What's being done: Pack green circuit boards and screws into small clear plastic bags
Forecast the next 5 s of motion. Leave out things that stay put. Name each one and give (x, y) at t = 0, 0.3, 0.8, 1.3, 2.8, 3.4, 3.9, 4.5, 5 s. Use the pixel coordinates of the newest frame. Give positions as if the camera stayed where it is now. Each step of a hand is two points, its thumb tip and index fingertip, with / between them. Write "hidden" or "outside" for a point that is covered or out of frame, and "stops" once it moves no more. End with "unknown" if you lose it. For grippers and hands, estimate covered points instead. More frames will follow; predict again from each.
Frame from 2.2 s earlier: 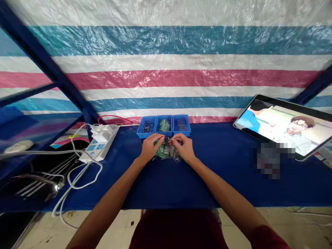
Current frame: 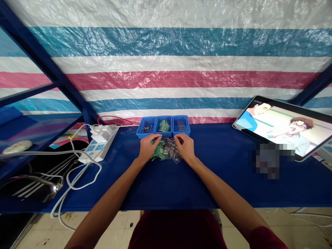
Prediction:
left hand: (161, 137)/(162, 137) (163, 139)/(164, 139) (163, 139)/(165, 139) (165, 142)/(167, 142) (166, 142)/(166, 141) (164, 140)/(163, 143) (162, 138)/(164, 138) stops
right hand: (176, 137)/(174, 139) (171, 148)/(173, 147) (166, 151)/(169, 146) (170, 146)/(168, 146) (170, 141)/(168, 143) (170, 140)/(169, 143) (173, 139)/(169, 139) (175, 138)/(171, 138) (169, 142)/(167, 142)

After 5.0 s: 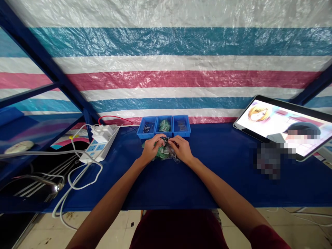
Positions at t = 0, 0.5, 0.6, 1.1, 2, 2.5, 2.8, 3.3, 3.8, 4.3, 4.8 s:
bunch of small dark screws: (164, 139) (167, 140) (167, 140) (146, 126) hidden hidden hidden hidden hidden hidden hidden
left hand: (162, 139)/(166, 136) (165, 141)/(166, 142) (165, 141)/(166, 142) (145, 128)/(144, 127) (163, 145)/(165, 144) (163, 143)/(165, 142) (166, 144)/(167, 142) (163, 140)/(164, 141) (164, 139)/(163, 140) (162, 138)/(161, 142) (166, 140)/(165, 141)

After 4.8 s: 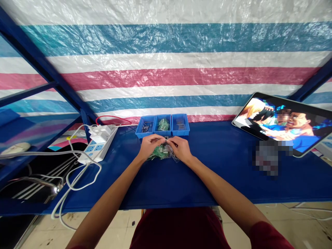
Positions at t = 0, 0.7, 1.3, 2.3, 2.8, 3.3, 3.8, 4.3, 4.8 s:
bunch of small dark screws: (166, 139) (158, 136) (165, 140) (166, 140) (161, 138) (162, 138) (159, 137) (165, 138) (167, 138)
left hand: (164, 139)/(164, 140) (160, 136)/(161, 133) (165, 141)/(161, 140) (165, 140)/(164, 142) (161, 137)/(160, 138) (161, 138)/(163, 138) (160, 138)/(163, 135) (163, 140)/(165, 136) (164, 139)/(165, 139)

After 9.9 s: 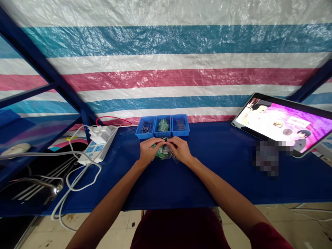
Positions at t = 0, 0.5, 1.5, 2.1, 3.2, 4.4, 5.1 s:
bunch of small dark screws: (166, 141) (166, 141) (165, 140) (162, 140) (143, 123) hidden hidden
left hand: (165, 142)/(165, 143) (165, 143)/(165, 142) (163, 142)/(165, 142) (161, 141)/(161, 142) (141, 126)/(143, 121) (163, 144)/(162, 142) (159, 137)/(160, 137)
right hand: (167, 143)/(165, 144) (169, 141)/(167, 143) (168, 141)/(169, 145) (168, 141)/(170, 146) (169, 140)/(170, 146) (169, 140)/(170, 146) (169, 140)/(168, 136)

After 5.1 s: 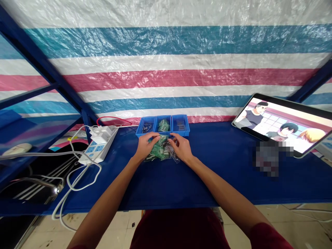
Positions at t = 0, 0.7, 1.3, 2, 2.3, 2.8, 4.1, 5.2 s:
left hand: (160, 137)/(160, 137) (164, 140)/(160, 147) (161, 140)/(164, 141) (165, 142)/(163, 145) (165, 143)/(163, 144) (164, 142)/(162, 140) (164, 140)/(162, 136) (163, 139)/(159, 133)
right hand: (169, 140)/(169, 136) (167, 144)/(168, 147) (167, 143)/(166, 143) (169, 141)/(169, 147) (169, 141)/(170, 145) (170, 140)/(171, 144) (171, 140)/(168, 140) (173, 139)/(169, 133)

